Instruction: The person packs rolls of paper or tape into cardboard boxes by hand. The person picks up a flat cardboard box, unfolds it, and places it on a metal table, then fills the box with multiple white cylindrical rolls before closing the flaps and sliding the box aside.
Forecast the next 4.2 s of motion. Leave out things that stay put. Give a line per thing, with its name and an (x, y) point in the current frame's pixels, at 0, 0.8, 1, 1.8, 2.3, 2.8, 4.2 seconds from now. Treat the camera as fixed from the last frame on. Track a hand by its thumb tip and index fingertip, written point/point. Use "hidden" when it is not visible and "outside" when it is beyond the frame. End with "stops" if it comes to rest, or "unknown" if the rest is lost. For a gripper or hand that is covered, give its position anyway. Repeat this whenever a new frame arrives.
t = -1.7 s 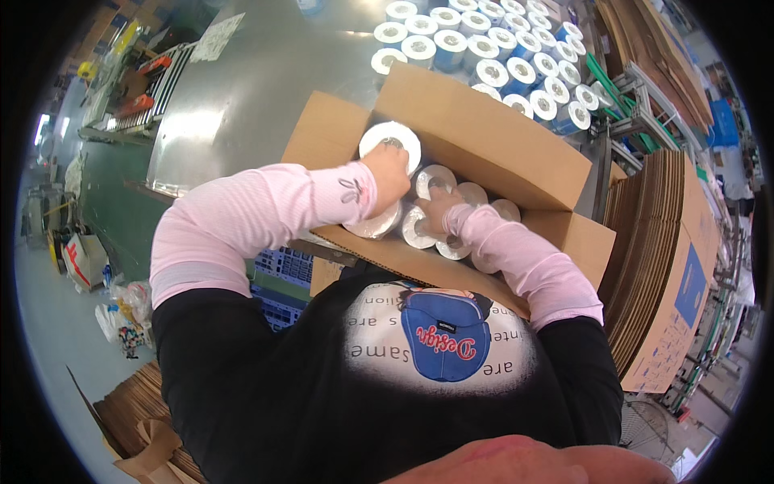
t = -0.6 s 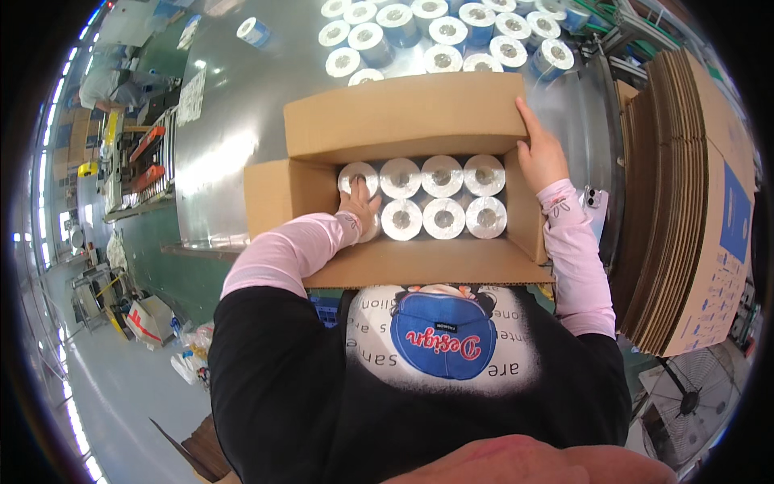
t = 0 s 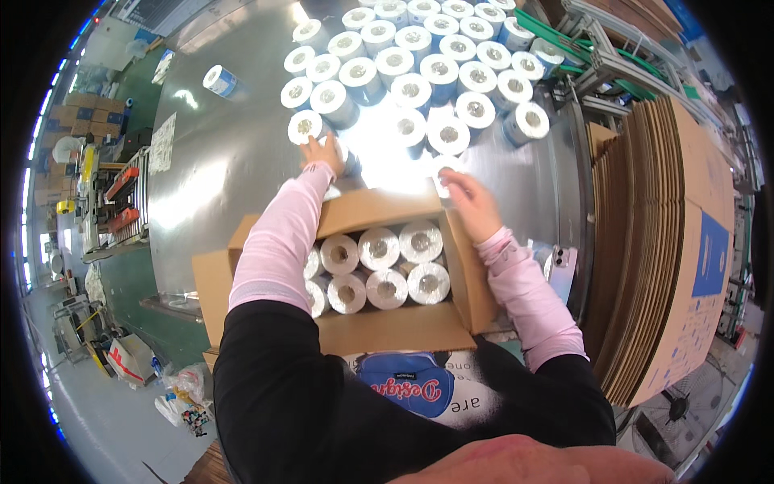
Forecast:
pair of wrapped white paper rolls: (317, 139) (336, 123) (319, 104) (289, 281) stops
pair of wrapped white paper rolls: (449, 157) (495, 177) (554, 140) (343, 271) stops
pair of wrapped white paper rolls: hidden hidden hidden hidden (371, 101) (388, 130) (378, 267)
pair of wrapped white paper rolls: hidden hidden hidden hidden (486, 146) (480, 174) (430, 272)
left hand: (336, 159)/(331, 132) (343, 120)/(329, 114) (281, 115)/(289, 99) (283, 244)/(297, 224) (414, 136)/(425, 120) (397, 129)/(386, 116) (430, 308)/(446, 266)
right hand: (446, 191)/(445, 173) (497, 184)/(498, 182) (568, 145)/(563, 131) (379, 237)/(369, 219) (495, 178)/(503, 162) (470, 177)/(473, 169) (470, 225)/(470, 190)

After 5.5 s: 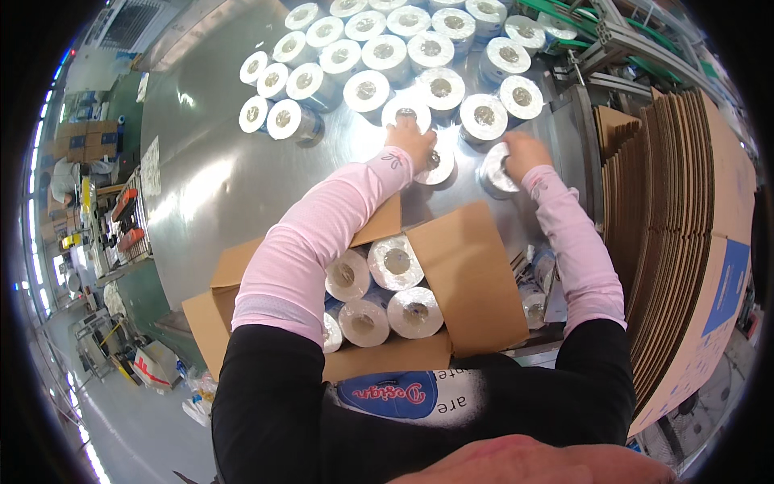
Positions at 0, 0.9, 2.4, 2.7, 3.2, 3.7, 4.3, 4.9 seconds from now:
pair of wrapped white paper rolls: (418, 139) (269, 121) (253, 325) stops
pair of wrapped white paper rolls: (502, 169) (535, 149) hidden hidden (292, 339) stops
pair of wrapped white paper rolls: hidden hidden (385, 102) (378, 122) (287, 169) (343, 315) (349, 329) (355, 340)
pair of wrapped white paper rolls: hidden hidden (449, 118) (453, 154) (551, 144) (401, 306) (408, 306) (408, 306)
left hand: (426, 161)/(433, 134) (238, 138)/(256, 101) (402, 116)/(386, 96) (389, 130)/(371, 115) (256, 198)/(282, 146) (345, 331)/(355, 310) (320, 393)/(323, 381) (340, 349)/(349, 336)
right hand: (512, 155)/(508, 142) (565, 159)/(549, 145) (451, 128)/(439, 116) (449, 166)/(445, 151) (536, 170)/(530, 147) (413, 312)/(380, 304) (382, 342)/(393, 330) (389, 342)/(390, 330)

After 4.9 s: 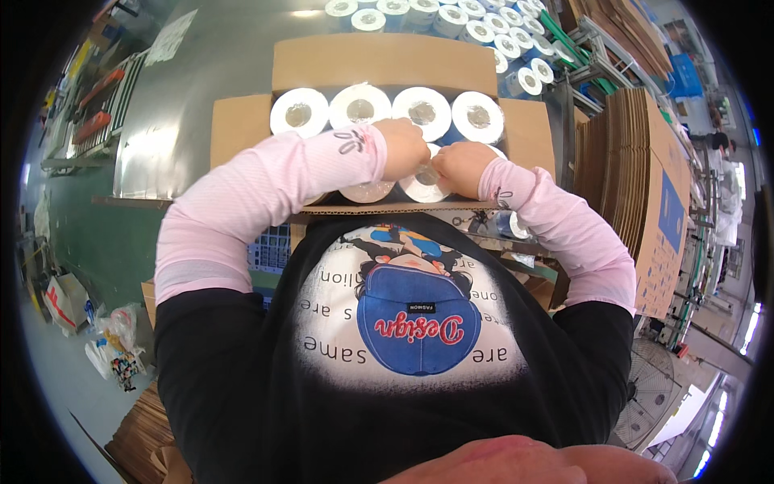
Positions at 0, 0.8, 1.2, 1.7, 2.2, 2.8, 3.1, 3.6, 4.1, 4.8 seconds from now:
cardboard box with blue print: (385, 127) (385, 127) (385, 127) (385, 127) (385, 127) (390, 121) (394, 117) (385, 141) (263, 108) (148, 15)
pair of wrapped white paper rolls: (423, 163) (448, 134) (469, 119) (457, 165) (436, 154) (379, 126) (379, 126) hidden hidden hidden
left hand: (405, 170)/(415, 162) (431, 125)/(430, 108) (418, 84)/(441, 104) (433, 165)/(423, 132) (405, 179)/(417, 137) (286, 180)/(281, 144) (363, 177)/(340, 121) (349, 122)/(341, 100) (408, 180)/(420, 135) (256, 132)/(251, 126)
right hand: (446, 180)/(447, 171) (528, 131)/(525, 120) (496, 130)/(488, 86) (482, 152)/(476, 125) (482, 158)/(471, 137) (442, 119)/(457, 126) (447, 61)/(450, 49) (494, 150)/(488, 130) (441, 143)/(437, 116) (379, 187)/(378, 179)

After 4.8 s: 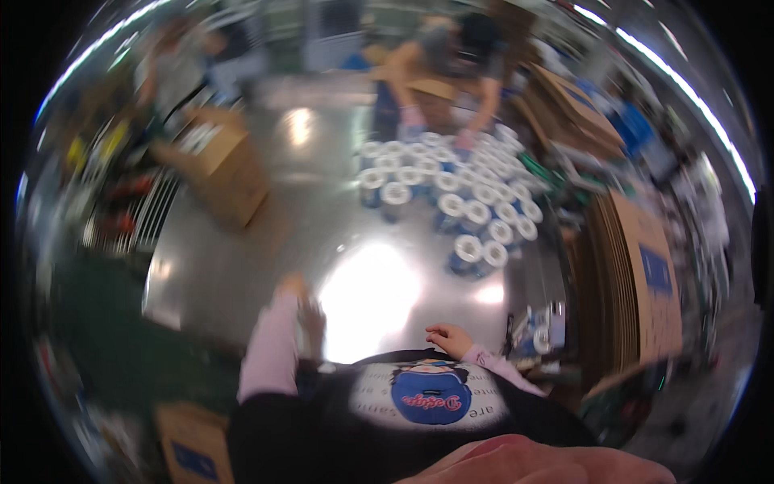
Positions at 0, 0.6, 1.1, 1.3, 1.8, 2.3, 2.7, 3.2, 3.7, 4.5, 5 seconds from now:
cardboard box with blue print: (651, 272) (659, 278) (660, 276) (647, 243) (469, 249) (440, 282) (436, 284) (478, 283) (493, 279) (507, 284) (483, 271)
left hand: (311, 290)/(304, 284) (359, 352)/(346, 349) (351, 352)/(341, 350) (354, 349)/(344, 346) (332, 238)/(294, 221) (306, 209)/(244, 214) (270, 200)/(211, 191) (319, 268)/(298, 247) (417, 354)/(397, 318) (385, 322)/(387, 321) (438, 252)/(434, 245)
right hand: (431, 337)/(427, 331) (627, 314)/(646, 312) (635, 310)/(638, 312) (641, 302)/(645, 295) (565, 254)/(567, 242) (511, 243)/(500, 217) (495, 302)/(484, 288) (491, 281)/(502, 279) (473, 306)/(477, 300) (581, 262)/(576, 257) (518, 271)/(498, 271)

